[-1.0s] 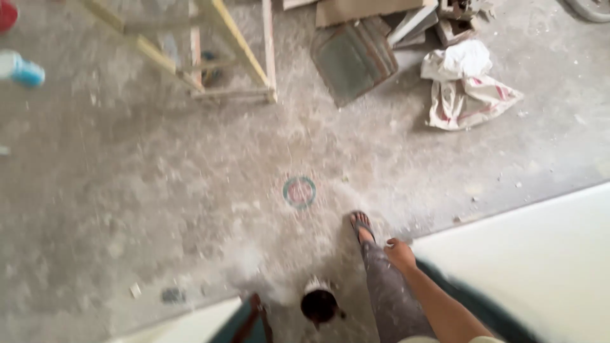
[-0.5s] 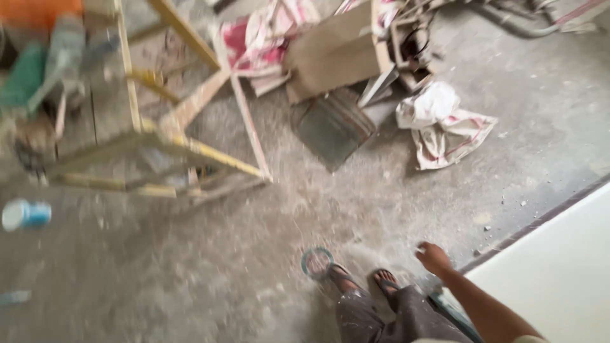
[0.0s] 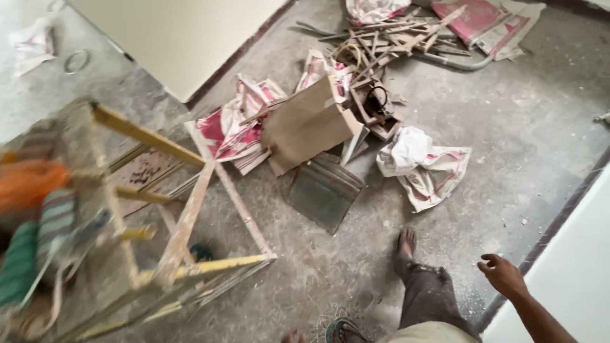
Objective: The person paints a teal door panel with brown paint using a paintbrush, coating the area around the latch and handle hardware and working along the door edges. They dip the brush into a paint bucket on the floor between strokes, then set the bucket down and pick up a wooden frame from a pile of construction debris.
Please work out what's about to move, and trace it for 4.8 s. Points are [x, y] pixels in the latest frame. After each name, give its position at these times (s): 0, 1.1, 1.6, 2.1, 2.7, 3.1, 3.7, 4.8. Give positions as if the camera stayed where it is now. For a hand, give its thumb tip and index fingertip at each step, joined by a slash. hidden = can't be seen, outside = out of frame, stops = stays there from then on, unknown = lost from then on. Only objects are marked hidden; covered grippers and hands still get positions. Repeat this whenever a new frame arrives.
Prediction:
wooden box holding a dark paint ring and stick: [376, 107] [376, 107] [368, 109] [381, 106] [391, 98] [376, 102] [391, 111] [426, 113]
crumpled white sack with pink stripes: [422, 167] [425, 138] [437, 132] [437, 132] [437, 132] [440, 134] [446, 117] [452, 139]
right hand: [477, 264]/[483, 257] [417, 111]/[420, 117] [387, 102]/[387, 105] [404, 110]/[404, 108] [425, 116]/[431, 109] [430, 130]/[436, 125] [447, 96]/[457, 94] [411, 109]/[413, 108]

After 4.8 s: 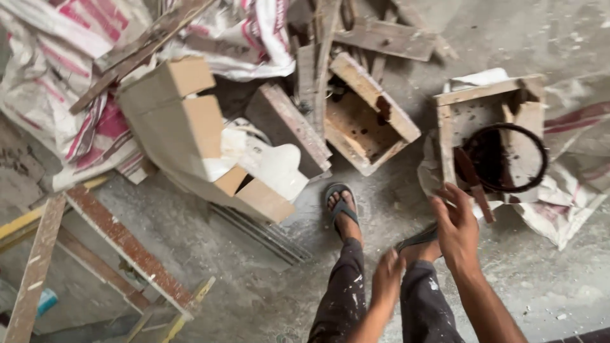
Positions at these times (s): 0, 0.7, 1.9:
shallow wooden drawer frame: [289, 129] [281, 121] [371, 279]
left hand: [404, 256]/[393, 248] [399, 275]/[396, 266] [366, 310]/[364, 295]
right hand: [434, 202]/[444, 184] [309, 166]/[327, 146] outside/[434, 332]

